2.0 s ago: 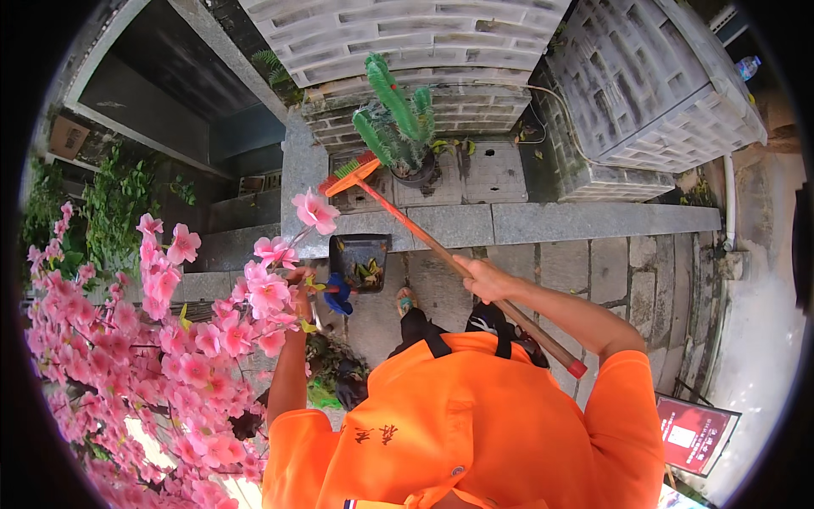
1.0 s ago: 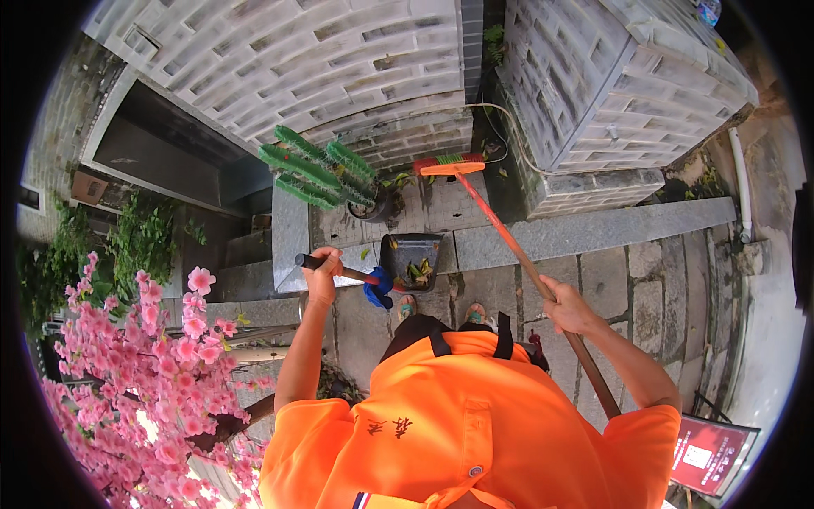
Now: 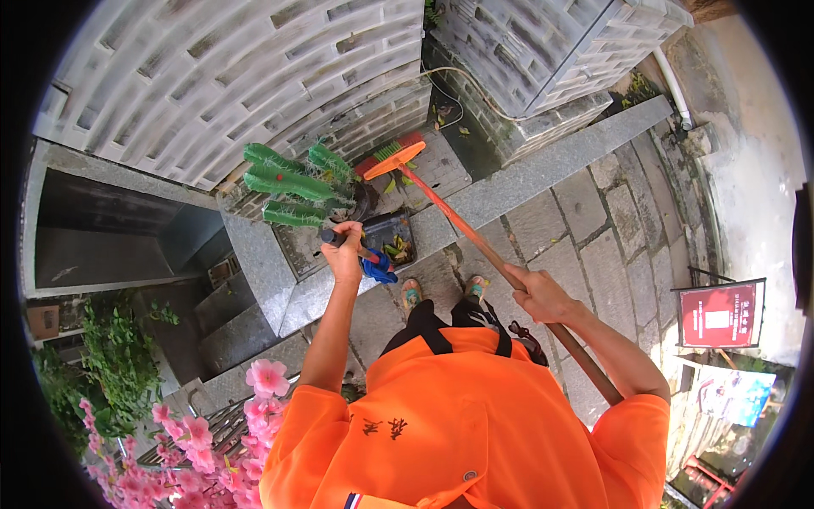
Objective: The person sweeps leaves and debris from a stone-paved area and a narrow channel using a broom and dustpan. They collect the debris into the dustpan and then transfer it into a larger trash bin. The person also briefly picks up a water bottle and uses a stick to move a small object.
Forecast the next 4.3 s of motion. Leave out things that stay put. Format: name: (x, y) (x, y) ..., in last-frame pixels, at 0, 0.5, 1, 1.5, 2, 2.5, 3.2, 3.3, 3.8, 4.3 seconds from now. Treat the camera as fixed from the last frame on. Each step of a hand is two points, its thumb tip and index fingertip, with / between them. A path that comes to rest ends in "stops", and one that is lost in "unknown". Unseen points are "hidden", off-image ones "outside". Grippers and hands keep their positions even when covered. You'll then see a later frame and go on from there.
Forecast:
orange long-handled broom: (468, 232) (478, 233) (490, 235) (502, 251) (511, 254) (512, 254) (517, 249) (515, 235) (529, 278) (559, 252)
black long-handled dustpan with blue cloth: (387, 243) (391, 246) (390, 246) (395, 249) (413, 251) (412, 251) (394, 257) (394, 262) (408, 258) (474, 234)
left hand: (356, 225)/(357, 224) (354, 227)/(355, 227) (354, 226)/(355, 226) (356, 233)/(356, 231) (359, 210)/(360, 208) (359, 221)/(361, 218) (339, 254)/(340, 251) (336, 254)/(338, 252) (358, 261)/(358, 257) (409, 221)/(411, 218)
right hand: (520, 294)/(509, 266) (534, 293)/(521, 264) (541, 293)/(528, 266) (563, 306)/(550, 282) (548, 314)/(540, 289) (580, 326)/(567, 295) (594, 317)/(577, 288) (577, 299)/(562, 270) (607, 350)/(590, 323) (609, 315)/(603, 298)

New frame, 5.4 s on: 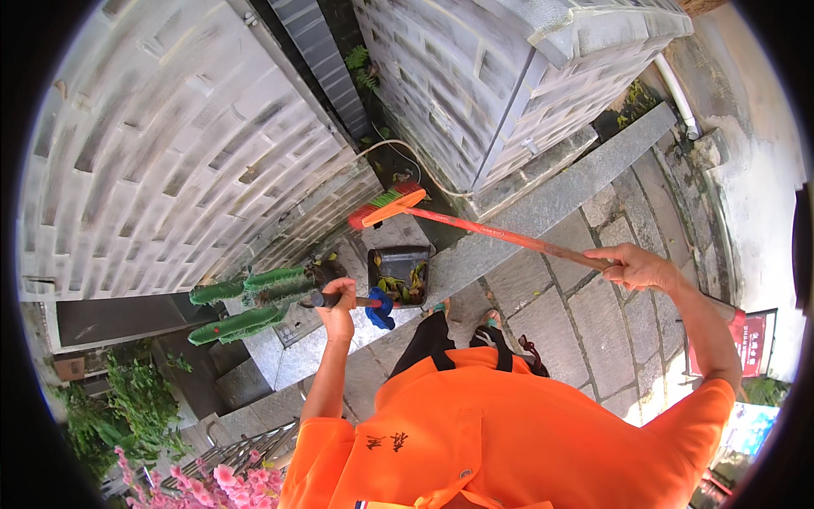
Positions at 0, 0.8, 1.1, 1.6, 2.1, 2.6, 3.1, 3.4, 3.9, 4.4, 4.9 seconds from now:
orange long-handled broom: (509, 237) (506, 257) (492, 270) (478, 283) (449, 270) (460, 277) (469, 256) (467, 258) (463, 252) (464, 269) (505, 314)
black long-handled dustpan with blue cloth: (397, 277) (394, 276) (386, 288) (376, 301) (365, 302) (368, 306) (371, 308) (372, 310) (370, 312) (363, 312) (395, 325)
left hand: (352, 284)/(352, 282) (336, 275)/(337, 271) (324, 286)/(325, 282) (321, 317)/(323, 313) (321, 329)/(321, 323) (325, 328)/(324, 322) (330, 325)/(330, 321) (329, 323)/(330, 318) (333, 325)/(333, 321) (339, 335)/(338, 331) (358, 347)/(359, 339)
right hand: (609, 277)/(589, 253) (590, 312)/(579, 292) (574, 323)/(561, 303) (564, 340)/(551, 317) (551, 337)/(537, 313) (544, 332)/(530, 310) (563, 311)/(548, 285) (553, 299)/(535, 278) (547, 294)/(533, 274) (568, 354)/(562, 328) (567, 394)/(563, 371)

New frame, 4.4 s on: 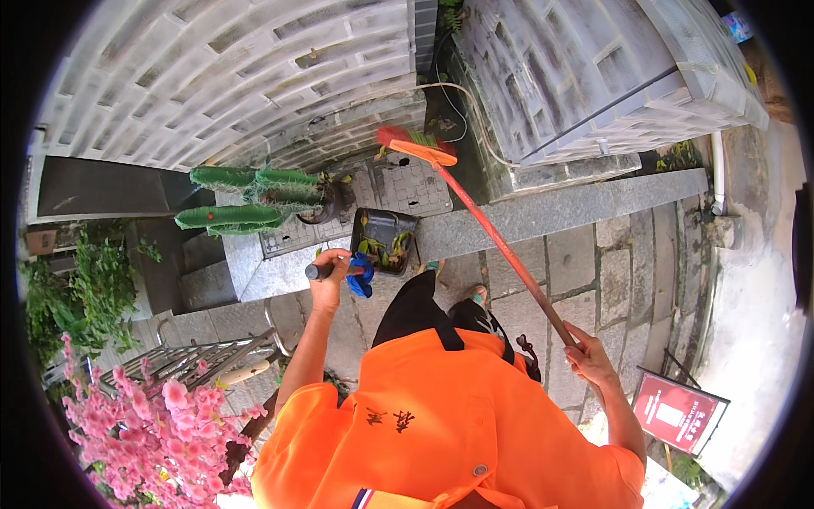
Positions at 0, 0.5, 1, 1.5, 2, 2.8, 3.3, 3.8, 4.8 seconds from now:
orange long-handled broom: (493, 234) (517, 293) (549, 396) (563, 420) (547, 399) (519, 428) (428, 432) (408, 443) (518, 443)
black long-handled dustpan with blue cloth: (380, 242) (408, 267) (502, 354) (537, 359) (485, 355) (455, 355) (428, 349) (423, 358) (539, 350)
left hand: (346, 259)/(347, 254) (363, 278)/(366, 269) (477, 336)/(482, 332) (499, 364)/(499, 363) (453, 368)/(451, 364) (410, 371)/(409, 367) (403, 365)/(399, 362) (389, 370)/(389, 366) (499, 338)/(496, 335)
right hand: (566, 352)/(566, 326) (547, 392)/(549, 368) (528, 467)/(529, 454) (546, 439)/(546, 436) (536, 419)/(540, 412) (501, 454)/(502, 451) (406, 481)/(409, 472) (389, 469)/(387, 464) (487, 460)/(486, 460)

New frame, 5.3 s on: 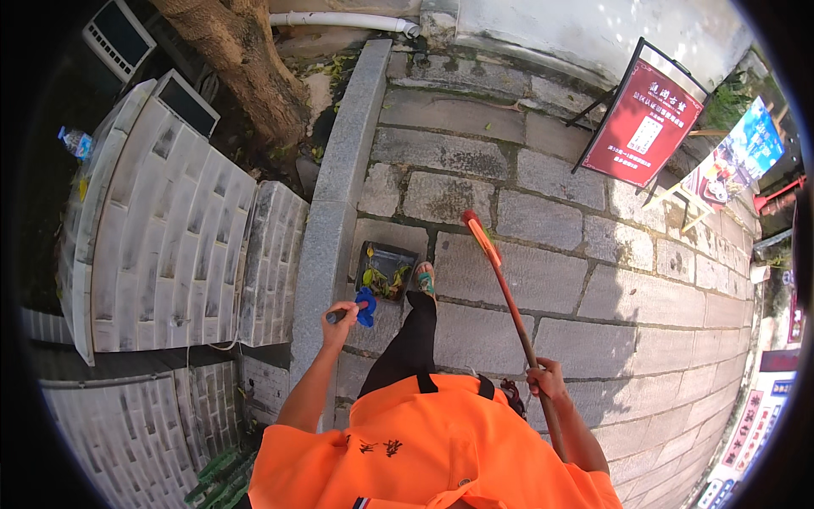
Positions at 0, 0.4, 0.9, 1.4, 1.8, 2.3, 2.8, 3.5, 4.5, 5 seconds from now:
orange long-handled broom: (514, 312) (534, 191) (518, 104) (463, 82) (443, 64) (376, 43) (345, 49) outside outside (309, 15)
black long-handled dustpan with blue cloth: (384, 274) (395, 181) (395, 125) (382, 110) (374, 92) (358, 52) (317, 59) (309, 33) (322, 18) (319, 21)
left hand: (355, 308)/(353, 309) (386, 204)/(383, 208) (399, 133)/(397, 139) (393, 119)/(391, 124) (385, 102)/(383, 110) (354, 62)/(355, 68) (316, 69)/(316, 73) (307, 39)/(307, 41) (325, 19)/(325, 20) (329, 17)/(328, 16)
right hand: (530, 372)/(529, 369) (557, 232)/(556, 236) (536, 119)/(538, 123) (497, 91)/(498, 92) (496, 69)/(490, 73) (427, 34)/(422, 38) (348, 46)/(352, 44) outside outside (328, 11)/(322, 14)

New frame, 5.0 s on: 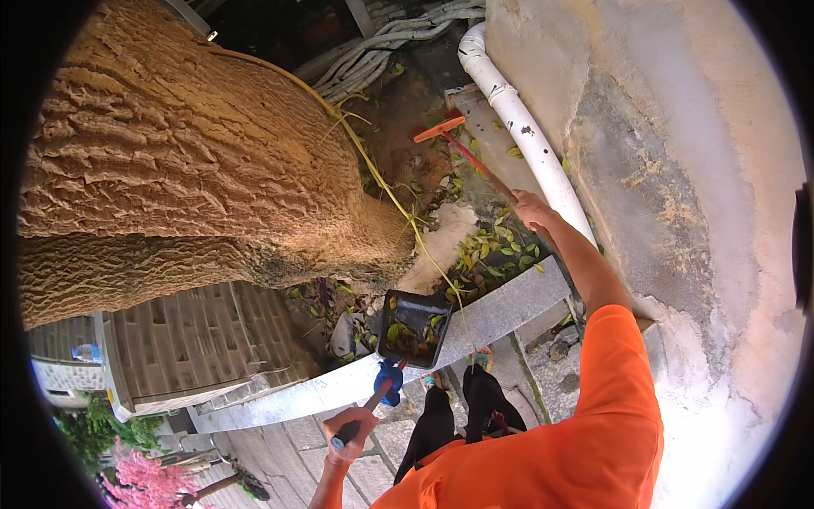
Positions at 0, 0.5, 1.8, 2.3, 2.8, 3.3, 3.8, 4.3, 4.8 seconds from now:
orange long-handled broom: (493, 179) (551, 228) (561, 321) (531, 342) (541, 324) (579, 294) (577, 302) (549, 346) (568, 361)
black long-handled dustpan with blue cloth: (413, 330) (416, 332) (387, 357) (347, 390) (358, 399) (404, 347) (460, 291) (455, 275) (455, 272)
left hand: (370, 419)/(368, 420) (371, 397)/(369, 397) (343, 419)/(341, 420) (321, 445)/(322, 446) (323, 451)/(324, 451) (385, 392)/(378, 392) (454, 293)/(444, 291) (497, 301)/(489, 296) (487, 303)/(477, 302)
right hand: (521, 214)/(516, 196) (607, 285)/(598, 262) (648, 352)/(622, 328) (640, 372)/(622, 352) (634, 341)/(605, 328) (668, 365)/(662, 341) (615, 361)/(610, 341) (578, 419)/(579, 397) (580, 429)/(585, 403)

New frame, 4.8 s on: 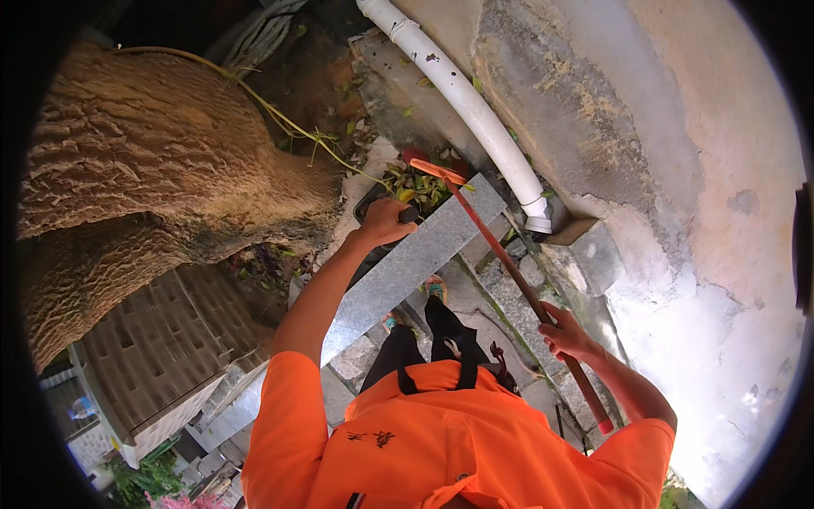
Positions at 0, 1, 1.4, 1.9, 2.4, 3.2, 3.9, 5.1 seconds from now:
orange long-handled broom: (511, 268) (523, 266) (518, 275) (511, 309) (512, 264) (509, 302) (482, 324) (518, 362)
black long-handled dustpan with blue cloth: (375, 204) (397, 204) (403, 207) (401, 222) (406, 216) (406, 225) (381, 229) (364, 321)
left hand: (415, 227)/(405, 228) (416, 219)/(406, 224) (418, 225)/(411, 229) (418, 231)/(407, 238) (416, 234)/(406, 242) (417, 236)/(407, 240) (358, 278)/(357, 276) (349, 362)/(348, 357)
right hand: (543, 335)/(541, 309) (549, 331)/(544, 301) (568, 354)/(558, 328) (561, 371)/(547, 344) (538, 310)/(528, 282) (547, 355)/(534, 323) (555, 404)/(540, 369) (564, 459)/(570, 423)

